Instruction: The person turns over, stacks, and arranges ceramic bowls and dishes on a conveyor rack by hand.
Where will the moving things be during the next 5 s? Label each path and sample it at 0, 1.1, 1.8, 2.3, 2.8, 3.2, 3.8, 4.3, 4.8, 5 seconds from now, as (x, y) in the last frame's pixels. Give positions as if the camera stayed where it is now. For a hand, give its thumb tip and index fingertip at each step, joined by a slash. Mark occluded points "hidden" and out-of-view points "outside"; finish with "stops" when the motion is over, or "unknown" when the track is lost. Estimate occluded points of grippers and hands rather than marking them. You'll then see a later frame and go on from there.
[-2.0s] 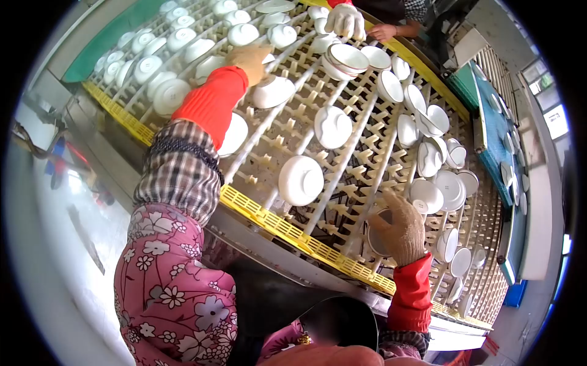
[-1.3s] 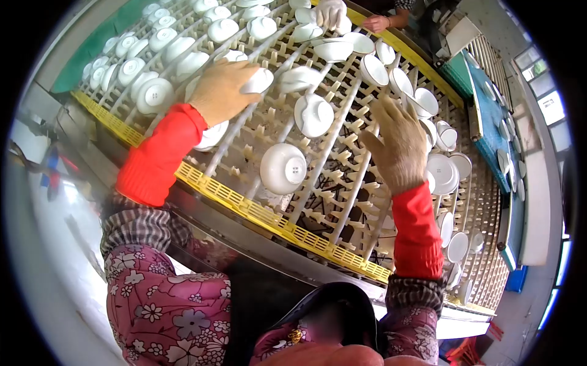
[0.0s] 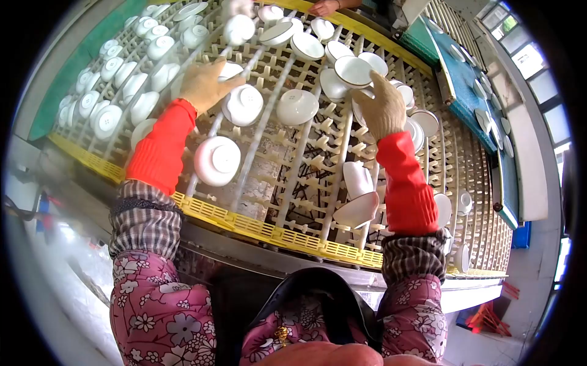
shallow white bowl: (227, 71) (222, 87) stops
white ceramic bowl: (353, 72) (338, 135) stops
white brown-rimmed bowl: (356, 210) (362, 207) (176, 137) (183, 154) stops
large white plate: (412, 135) (398, 132) (400, 135) (300, 160) (286, 147) (274, 137) (276, 148) (277, 159) stops
white ceramic bowl: hidden hidden hidden hidden (408, 202) (387, 191) (314, 195) hidden hidden hidden
white patterned bowl: hidden (371, 111) (371, 111) (371, 111) (371, 111) (371, 111) (371, 111) (340, 93) (374, 135) (372, 171)
white ceramic bowl: hidden hidden hidden hidden (446, 220) (446, 220) (442, 210) (436, 200) stops
left hand: (243, 81)/(224, 67) (366, 227)/(364, 190) (185, 139)/(166, 122) (196, 128)/(168, 108) (342, 202)/(356, 170) (276, 138)/(262, 110) (334, 147)/(334, 101) (360, 84)/(324, 66) (392, 135)/(381, 118) (389, 170)/(379, 159)
right hand: (352, 90)/(370, 72) (399, 136)/(418, 124) (419, 143)/(417, 134) (385, 172)/(390, 149) (398, 215)/(414, 187) (383, 209)/(391, 187) (418, 218)/(430, 203) (417, 215)/(424, 209) stops

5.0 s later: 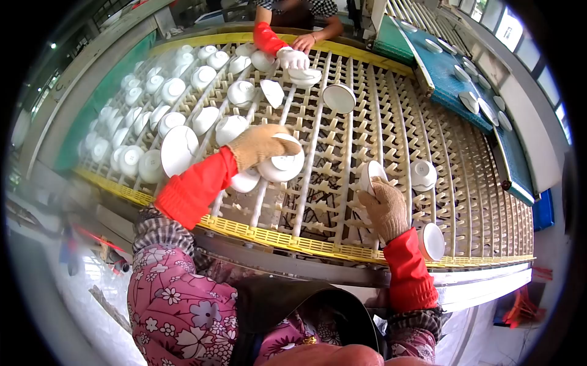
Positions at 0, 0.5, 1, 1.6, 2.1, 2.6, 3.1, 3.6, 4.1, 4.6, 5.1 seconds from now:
white patterned bowl: (281, 157) (288, 191) (256, 123) (281, 113) (271, 112) (249, 128) (232, 129) hidden hidden hidden hidden
white ceramic bowl: (372, 178) (308, 120) (305, 146) stops
white ceramic bowl: (431, 242) (431, 242) (431, 242) (431, 232) (430, 224) (345, 158) (337, 157) stops
left hand: (294, 151)/(291, 146) (303, 210)/(297, 172) (245, 122)/(235, 92) (281, 212)/(278, 201) (269, 115)/(252, 109) (246, 112)/(236, 103) (299, 120)/(280, 105) (271, 144)/(266, 140) (420, 233)/(409, 214) (415, 218)/(406, 199) (414, 216)/(403, 202)
right hand: (362, 199)/(365, 193) (342, 139)/(342, 126) (378, 212)/(384, 197) (422, 230)/(432, 219) (424, 228)/(427, 220) (419, 190)/(417, 176) (417, 214)/(417, 198) (413, 231)/(410, 212) (407, 231)/(405, 215) (415, 230)/(411, 221) (422, 237)/(416, 228)

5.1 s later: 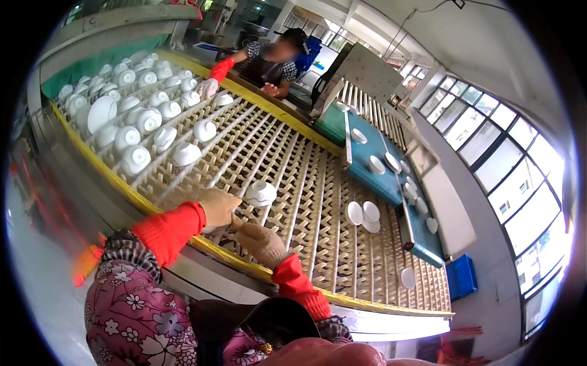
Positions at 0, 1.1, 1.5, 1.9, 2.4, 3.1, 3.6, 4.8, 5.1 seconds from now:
white brown-rimmed bowl: (354, 213) (354, 213) (354, 213) (354, 213) (354, 213) (336, 208) (289, 219) (207, 179) (207, 179)
white plate: hidden (366, 222) (366, 222) (366, 222) (366, 222) (366, 222) (366, 222) (301, 230) (287, 221)
left hand: (239, 220)/(232, 206) (255, 226)/(242, 211) (257, 225)/(244, 209) (261, 227)/(253, 211) (261, 229)/(256, 211) (275, 238)/(276, 210) (278, 239)/(273, 221) (294, 240)/(294, 213) (279, 222)/(275, 218)
right hand: (239, 236)/(237, 230) (251, 247)/(251, 243) (259, 244)/(253, 236) (280, 234)/(287, 233) (310, 230)/(321, 223) (323, 219)/(327, 218) (325, 214)/(332, 202) (311, 235)/(304, 224) (301, 243)/(298, 223)

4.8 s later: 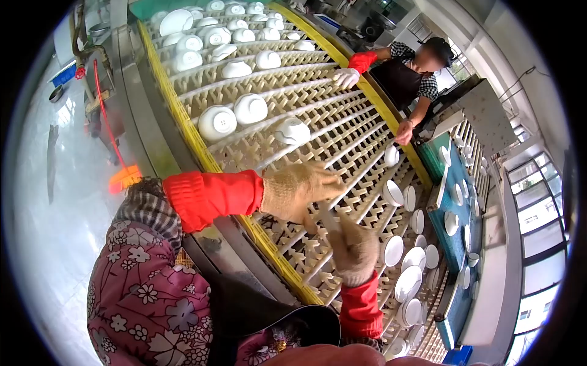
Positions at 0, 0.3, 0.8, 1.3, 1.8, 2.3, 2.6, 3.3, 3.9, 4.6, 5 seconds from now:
white plate: (327, 218) (317, 198) (223, 48) (236, 83) (243, 93) (251, 106) stops
white brown-rimmed bowl: (393, 251) (393, 251) (393, 251) (393, 251) (393, 251) (385, 247) (379, 238) (252, 153) (265, 167) stops
white plate with line pattern: (408, 284) (408, 284) (408, 284) (408, 284) (408, 284) (400, 280) (399, 278) (395, 288) (352, 299) (310, 158) (323, 178)
left hand: (316, 224)/(333, 191) (310, 193)/(309, 186) (224, 53)/(220, 50) (240, 78)/(228, 70) (283, 145)/(291, 113) (363, 265)/(374, 248) (364, 245)/(361, 243) (258, 124)/(244, 114) (344, 297)/(345, 268) (298, 166)/(292, 142) (363, 261)/(380, 251)
right hand: (338, 229)/(337, 212) (321, 232)/(329, 207) (314, 268)/(322, 245) (315, 268)/(320, 247) (366, 274)/(378, 266) (378, 279)/(386, 282) (380, 281)/(389, 278) (392, 287)/(390, 294) (352, 292)/(351, 285) (380, 296)/(385, 297) (381, 293)/(384, 297)

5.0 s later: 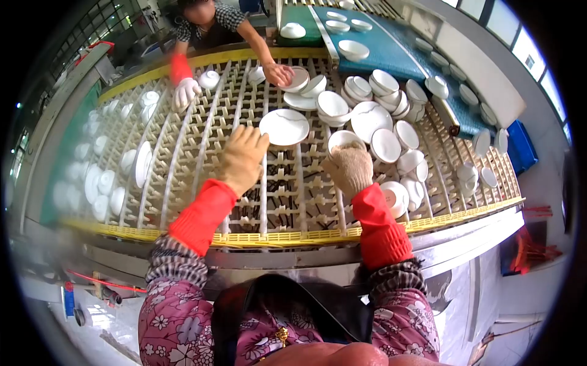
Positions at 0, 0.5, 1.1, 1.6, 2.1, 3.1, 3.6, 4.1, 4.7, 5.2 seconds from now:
white plate with line pattern: (284, 127) (274, 126) (172, 147) (162, 159) stops
shallow white dish: (345, 145) (344, 146) (344, 153) (308, 205) (172, 165) (182, 174) stops
white brown-rimmed bowl: hidden hidden hidden (351, 166) (349, 161) (355, 161) (353, 164) (345, 175) (193, 187) (195, 201)
shallow white dish: (332, 104) (332, 104) (332, 104) (332, 104) (332, 104) (331, 115) (214, 123) (214, 136) stops
left hand: (265, 159)/(263, 136) (266, 136)/(259, 132) (196, 153)/(168, 134) (310, 227)/(319, 201) (184, 168)/(167, 163) (332, 132)/(328, 131) (234, 122)/(209, 111) (342, 194)/(343, 181) (210, 170)/(184, 168) (334, 137)/(326, 124)
right hand: (325, 162)/(337, 161) (329, 163)/(337, 169) (332, 168)/(339, 169) (315, 210)/(310, 195) (338, 184)/(344, 179) (348, 189)/(353, 183) (347, 192)/(350, 185) (356, 198)/(355, 191) (377, 173)/(373, 164) (386, 166)/(390, 147)

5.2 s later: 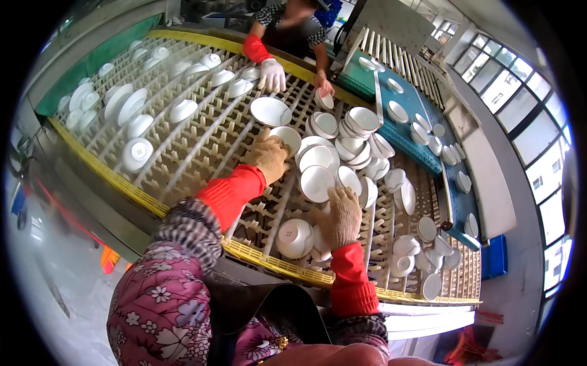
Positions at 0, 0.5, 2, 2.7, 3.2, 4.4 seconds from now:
white brown-rimmed bowl: (284, 141) (206, 155) (173, 147) stops
white brown-rimmed bowl: (317, 183) (317, 183) (317, 183) (230, 150) (216, 160) (216, 160)
white plate with line pattern: (320, 158) (320, 158) (320, 158) (320, 158) (320, 158) (227, 116)
left hand: (284, 162)/(282, 146) (211, 133)/(212, 126) (317, 192)/(311, 159) (227, 134)/(216, 124) (291, 222)/(295, 199) (228, 131)/(215, 128)
right hand: (318, 208)/(331, 190) (318, 215)/(339, 188) (333, 217)/(344, 189) (330, 219)/(349, 191) (330, 221)/(358, 194) (333, 221)/(354, 198)

